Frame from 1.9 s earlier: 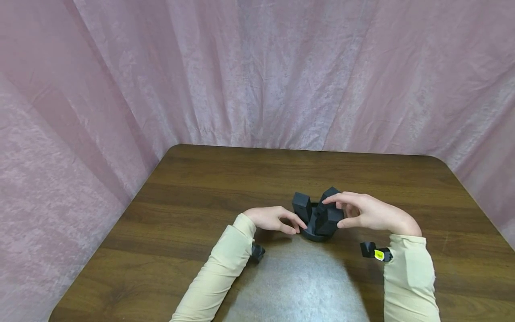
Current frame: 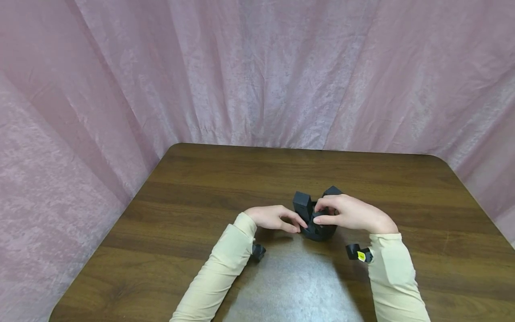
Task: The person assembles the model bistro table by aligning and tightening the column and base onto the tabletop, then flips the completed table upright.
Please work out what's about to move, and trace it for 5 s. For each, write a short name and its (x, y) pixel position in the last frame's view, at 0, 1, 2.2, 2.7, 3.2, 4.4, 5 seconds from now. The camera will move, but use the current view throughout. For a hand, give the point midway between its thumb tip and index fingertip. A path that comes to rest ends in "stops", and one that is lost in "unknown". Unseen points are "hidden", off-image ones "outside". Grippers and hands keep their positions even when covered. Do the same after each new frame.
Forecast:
right hand: (312, 219) (320, 207) (331, 214) (339, 221) (330, 222) (332, 218) (328, 230)

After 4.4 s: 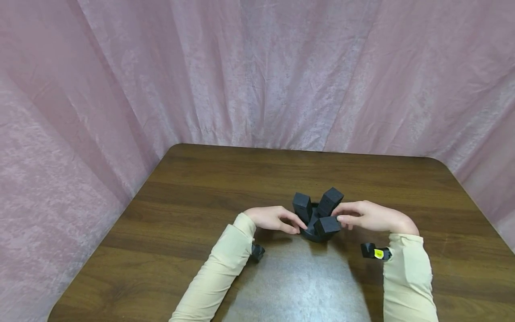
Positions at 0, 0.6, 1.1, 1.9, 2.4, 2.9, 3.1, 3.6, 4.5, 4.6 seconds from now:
black round model tabletop with attached legs: (317, 224) (313, 225) (312, 224) (310, 211) (310, 206) (309, 208) (309, 210) (307, 206) stops
black square model table leg: (326, 227) (316, 226) (314, 225) (311, 194) (311, 178) (311, 179) (310, 183) hidden hidden hidden
left hand: (299, 231) (292, 228) (291, 226) (293, 212) (292, 202) (295, 199) (295, 196) (295, 189) (297, 197) (297, 199)
right hand: (332, 219) (328, 231) (326, 234) (323, 219) (323, 208) (321, 206) (319, 199) (315, 192) (312, 202) (311, 202)

